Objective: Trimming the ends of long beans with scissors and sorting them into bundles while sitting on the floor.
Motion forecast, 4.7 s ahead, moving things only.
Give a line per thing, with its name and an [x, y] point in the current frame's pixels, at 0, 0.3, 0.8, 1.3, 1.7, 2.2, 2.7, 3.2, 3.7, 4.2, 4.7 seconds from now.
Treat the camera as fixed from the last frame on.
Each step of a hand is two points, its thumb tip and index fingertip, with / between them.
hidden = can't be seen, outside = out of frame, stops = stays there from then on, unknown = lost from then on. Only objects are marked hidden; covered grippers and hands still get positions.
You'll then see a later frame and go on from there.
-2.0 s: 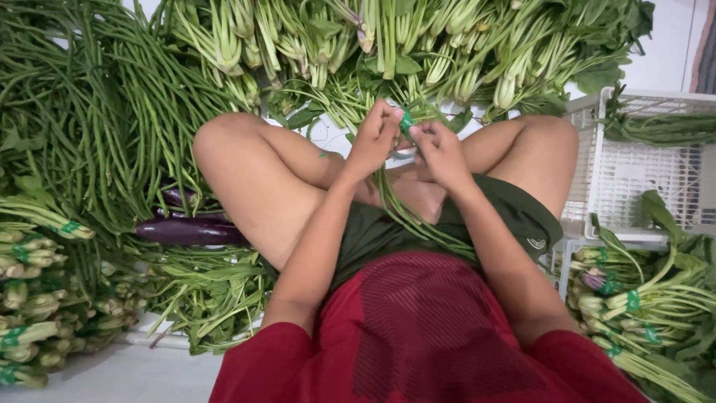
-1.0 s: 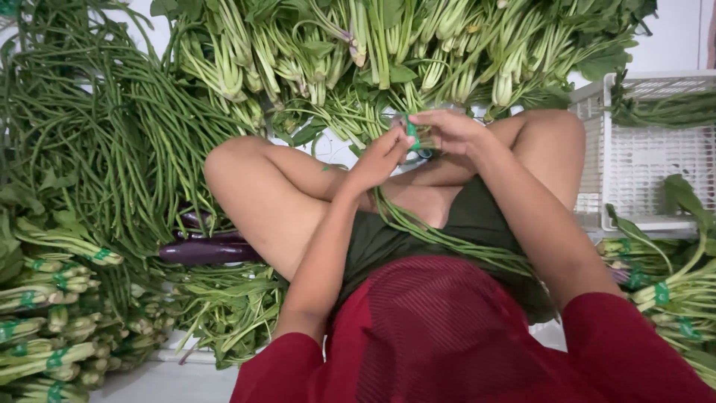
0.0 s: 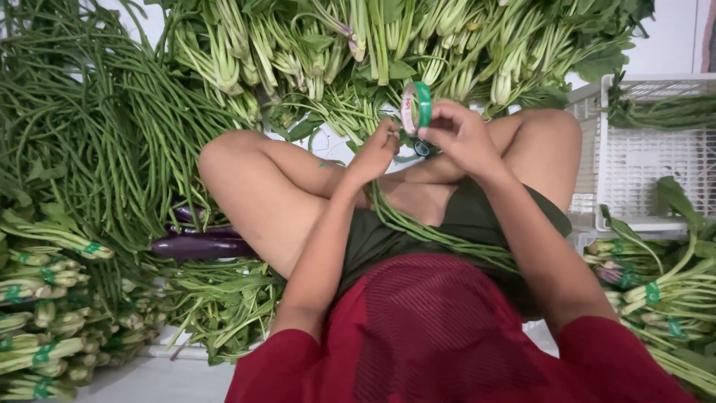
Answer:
bundle of long green beans: [409, 226] [409, 229] [408, 230] [404, 228] [393, 233] [393, 231] [402, 236] stops
roll of green tape: [416, 109] [412, 149] [402, 156] [382, 149] [383, 160] [384, 166] [394, 170] [398, 171] [402, 172] [402, 174] [401, 157]
scissors with black and blue handles: [422, 144] [422, 144] [422, 144] [402, 139] [397, 141] [426, 130] [442, 165] [437, 158] [427, 155] [426, 156] [432, 152]
left hand: [394, 135]/[400, 132] [386, 128]/[398, 136] [397, 124]/[392, 141] [371, 119]/[369, 130] [385, 138]/[370, 138] [387, 147]/[376, 138] [399, 165]/[390, 139] [400, 167]/[393, 138] [403, 168]/[396, 140] [405, 169]/[397, 143] [391, 147]/[385, 139]
right hand: [414, 134]/[419, 127] [411, 178]/[415, 170] [409, 158]/[410, 149] [417, 134]/[415, 129] [410, 148]/[411, 130] [434, 148]/[441, 126] [458, 180]/[456, 158] [458, 169]/[459, 151] [444, 169]/[449, 146] [441, 171]/[446, 150] [449, 162]/[446, 144]

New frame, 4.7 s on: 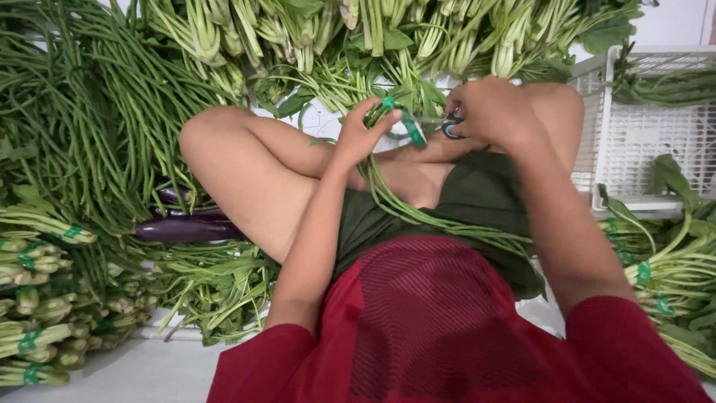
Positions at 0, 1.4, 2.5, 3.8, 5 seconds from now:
bundle of long green beans: [412, 215] [381, 173] [423, 134] [424, 139] [459, 111]
roll of green tape: [407, 129] [392, 107] stops
scissors with black and blue handles: [441, 122] [410, 115] stops
left hand: [396, 118]/[389, 110] [322, 102]/[337, 95] [414, 159]/[417, 146] [405, 211]/[384, 164] [367, 177]/[406, 212]
right hand: [458, 132]/[455, 113] [368, 183]/[374, 181] [436, 139]/[431, 109] [428, 68]/[419, 71] [488, 27]/[479, 25]

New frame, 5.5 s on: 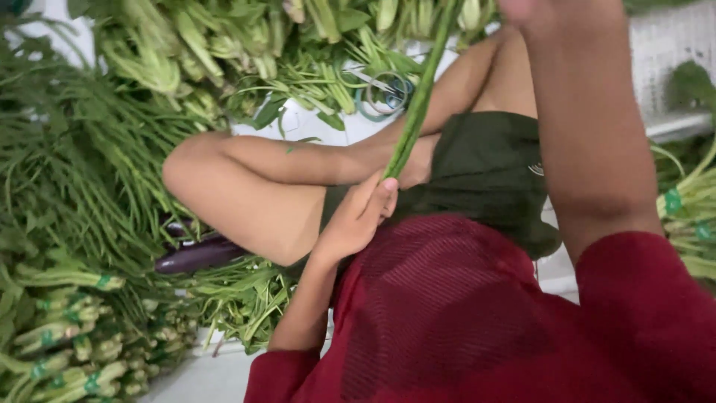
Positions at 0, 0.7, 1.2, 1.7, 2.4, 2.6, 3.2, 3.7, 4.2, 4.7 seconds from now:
bundle of long green beans: [431, 67] outside outside outside outside outside hidden hidden hidden hidden
left hand: [389, 180]/[400, 201] outside outside outside outside outside [365, 18]/outside [127, 150]/[111, 139] [137, 128]/[96, 111] [105, 118]/[109, 117]

